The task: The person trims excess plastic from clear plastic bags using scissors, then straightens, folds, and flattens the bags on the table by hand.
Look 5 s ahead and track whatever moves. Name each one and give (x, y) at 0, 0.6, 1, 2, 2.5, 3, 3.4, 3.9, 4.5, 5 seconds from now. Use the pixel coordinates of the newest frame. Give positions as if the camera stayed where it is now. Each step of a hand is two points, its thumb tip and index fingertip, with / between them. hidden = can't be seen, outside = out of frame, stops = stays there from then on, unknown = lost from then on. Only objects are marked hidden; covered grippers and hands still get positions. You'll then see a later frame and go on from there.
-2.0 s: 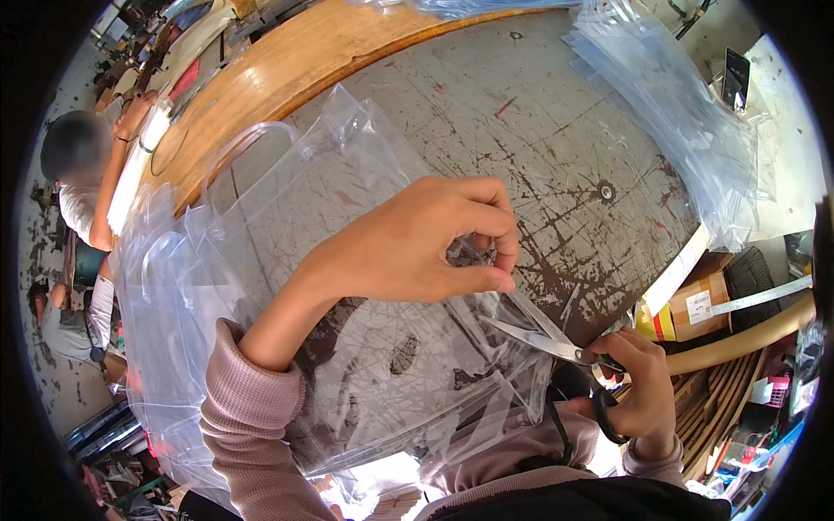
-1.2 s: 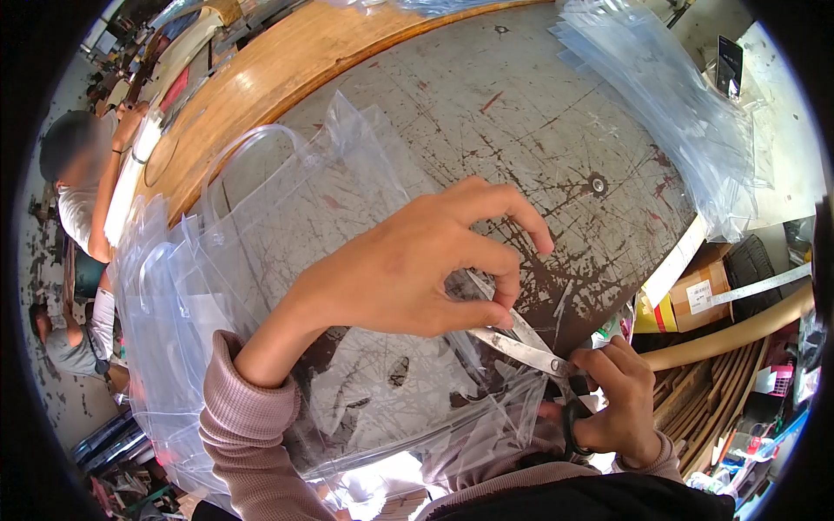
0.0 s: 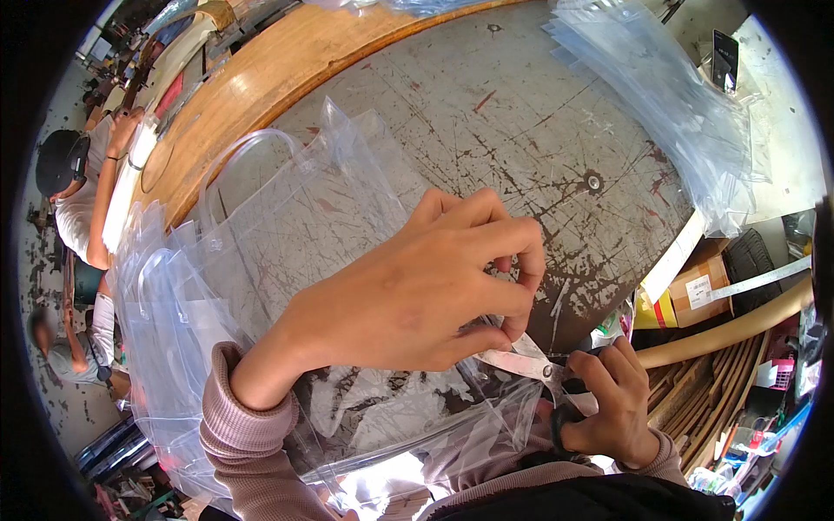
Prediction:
black-handled metal scissors: (547, 371) (540, 368) (539, 366) (538, 361) (541, 351) (536, 359) (539, 358) (538, 356) (537, 355) (577, 331)
left hand: (495, 350)/(499, 336) (493, 356)/(499, 343) (498, 358)/(497, 341) (500, 351)/(498, 341) (426, 281)/(453, 262) (392, 260)/(389, 249) (392, 255)/(387, 246) (394, 264)/(389, 255) stops
right hand: (548, 408)/(567, 364) (555, 408)/(566, 353) (560, 406)/(567, 349) (556, 407)/(564, 349) (563, 401)/(571, 345) (566, 400)/(567, 346) (564, 403)/(567, 354) (560, 403)/(567, 343) (571, 400)/(569, 345) (583, 383)/(598, 332)

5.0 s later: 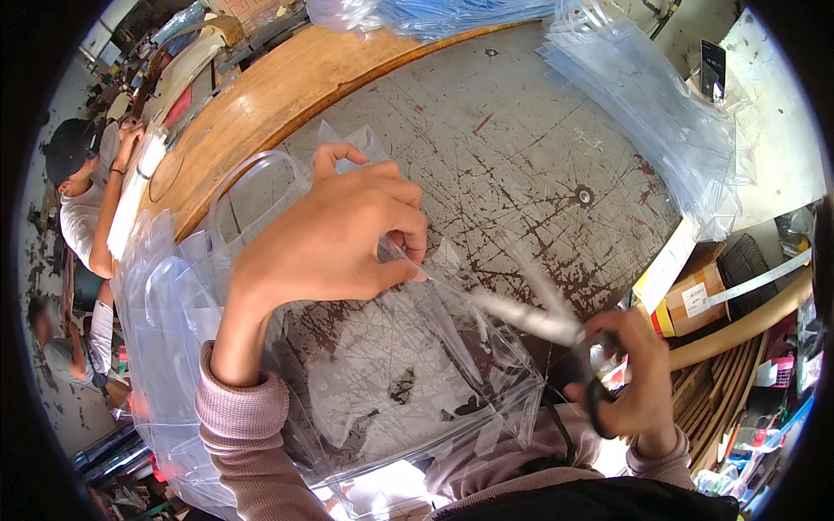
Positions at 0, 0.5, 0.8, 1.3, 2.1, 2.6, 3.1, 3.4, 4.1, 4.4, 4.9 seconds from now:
black-handled metal scissors: (573, 333) (580, 206) stops
clear plastic bag with handles: (362, 310) (340, 301) (346, 303) (344, 302) (361, 308) (355, 315) (354, 306) (358, 302) (340, 342) (342, 360) hidden
left hand: (403, 272)/(404, 262) (468, 322)/(495, 295) (499, 382)/(523, 362) (504, 388)/(519, 374) (515, 407)/(531, 389) (516, 407)/(542, 386) (512, 413)/(536, 388) (512, 413)/(534, 391) (433, 303)/(441, 237) (255, 269)/(246, 206) unknown
right hand: (582, 383)/(593, 333) (601, 267)/(616, 214) (602, 268)/(603, 222) (521, 347)/(515, 330) (544, 122)/(546, 109) (677, 257)/(678, 245) (689, 265)/(699, 274) (645, 281)/(656, 286) (495, 322)/(488, 308) (519, 404)/(519, 390) (609, 264)/(621, 231)

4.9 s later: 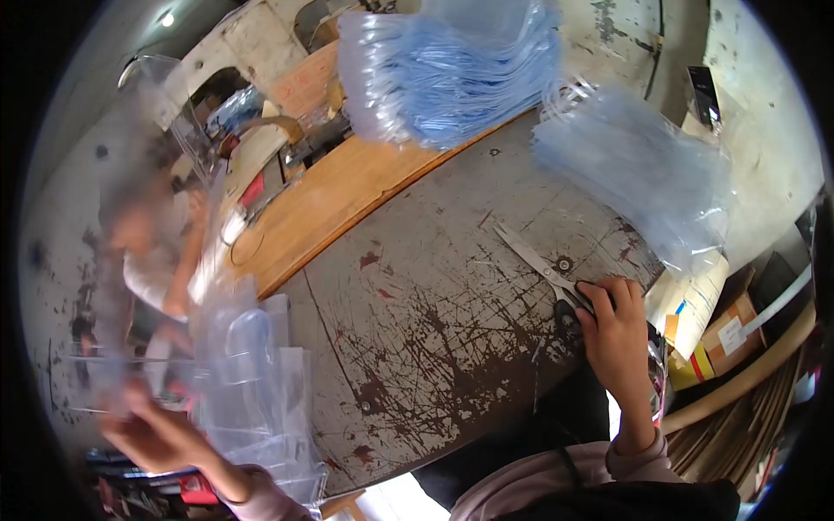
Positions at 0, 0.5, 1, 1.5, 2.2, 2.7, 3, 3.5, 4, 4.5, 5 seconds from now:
black-handled metal scissors: (554, 277) (554, 277) (554, 277) (554, 277) (554, 277) (555, 270) (559, 280) (565, 361) (541, 427) (539, 416) (536, 409)
clear plastic bag with handles: (137, 260) (333, 365) (331, 360) (331, 357) (350, 330) (359, 335) (359, 347) (365, 350) (373, 343) (376, 341) (380, 340)
left hand: (125, 387)/(119, 389) (532, 432)/(502, 395) (445, 405)/(403, 404) (447, 409)/(410, 434) (496, 415)/(464, 393) (498, 407)/(456, 396) (506, 416)/(473, 406) (501, 413)/(492, 393) (501, 415)/(506, 402) stops
right hand: (583, 314)/(588, 287) (565, 330)/(572, 298) (490, 375)/(494, 322) (517, 424)/(518, 400) (484, 394)/(486, 381) (560, 331)/(572, 305) (580, 320)/(583, 290) (565, 457)/(556, 372) (539, 481)/(536, 443) (544, 472)/(539, 432) (556, 455)/(539, 430)

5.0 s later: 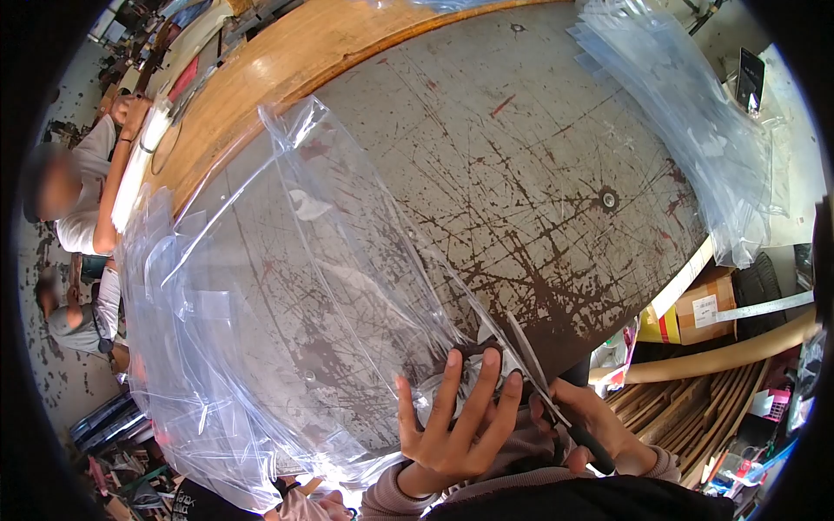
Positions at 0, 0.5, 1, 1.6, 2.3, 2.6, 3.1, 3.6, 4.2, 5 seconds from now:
black-handled metal scissors: (547, 400) (545, 396) (545, 396) (541, 393) (533, 386) (532, 383) (531, 383) (531, 385) (590, 352) (597, 259)
left hand: (504, 399)/(509, 376) (503, 395)/(506, 379) (497, 398)/(508, 378) (496, 399)/(506, 377) (493, 398)/(503, 372) (495, 403)/(506, 380) (499, 405)/(511, 383) (501, 407)/(513, 385) (459, 426)/(457, 422) (481, 411)/(460, 367)
right hand: (571, 472)/(537, 412) (562, 472)/(538, 413) (552, 475)/(534, 409) (540, 472)/(531, 396) (540, 468)/(527, 400) (537, 466)/(527, 392) (532, 463)/(524, 386) (525, 463)/(521, 390) (571, 413)/(606, 351) (611, 330)/(622, 288)

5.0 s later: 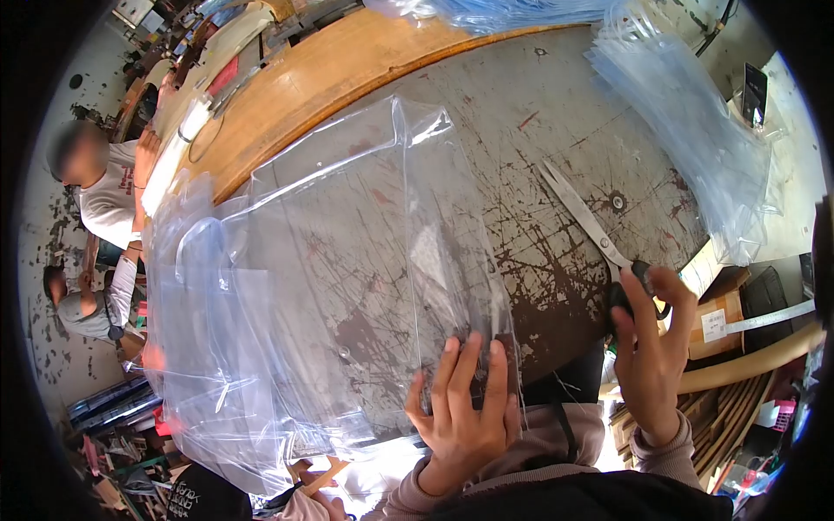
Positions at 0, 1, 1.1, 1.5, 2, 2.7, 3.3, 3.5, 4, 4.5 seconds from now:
clear plastic bag with handles: (378, 280) (371, 293) (370, 293) (367, 298) (354, 283) (354, 296) (337, 309) (348, 326) (364, 315) (366, 313)
left hand: (506, 389)/(487, 346) (509, 404)/(489, 363) (508, 405)/(490, 364) (508, 400)/(497, 363) (483, 434)/(476, 387) (510, 419)/(490, 381) (447, 463)/(461, 425) (455, 291)/(460, 272) (478, 262)/(480, 251) (474, 247)/(475, 233)
right hand: (622, 315)/(631, 274) (546, 289)/(549, 262) (535, 227)/(533, 199) outside unknown

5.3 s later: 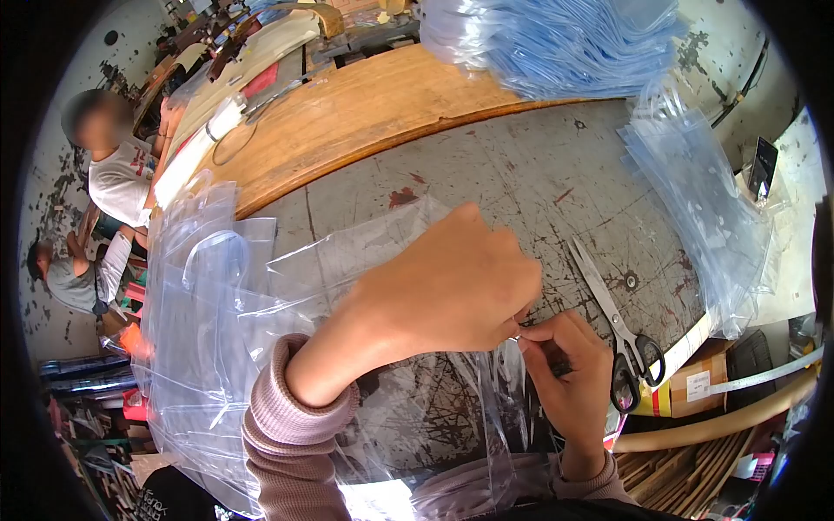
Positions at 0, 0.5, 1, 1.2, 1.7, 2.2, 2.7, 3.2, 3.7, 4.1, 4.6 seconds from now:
black-handled metal scissors: (619, 326) (619, 326) (619, 326) (619, 326) (619, 326) (619, 326) (616, 325) (622, 336) (635, 379) (557, 462) (548, 448)
clear plastic bag with handles: (397, 362) (400, 365) (397, 369) (398, 373) (400, 373) (404, 369) (408, 370) (406, 371) (409, 376) (419, 376) (425, 370)
left hand: (504, 314)/(503, 310) (513, 320)/(508, 315) (511, 320)/(499, 324) (518, 320)/(507, 322) (505, 327)/(520, 324) (521, 315)/(515, 315) (532, 350)/(534, 334) (520, 352)/(518, 348) (517, 351)/(514, 346) (526, 366)/(525, 358) (530, 359)/(529, 354)
right hand: (525, 344)/(527, 335) (532, 370)/(525, 343) (531, 366)/(535, 358) (535, 368)/(539, 358) (535, 379)/(532, 364) (537, 369)/(550, 369) (630, 368)/(645, 338) (623, 387)/(649, 350) (594, 453)/(619, 379) (544, 520)/(542, 467) (530, 511)/(531, 457)

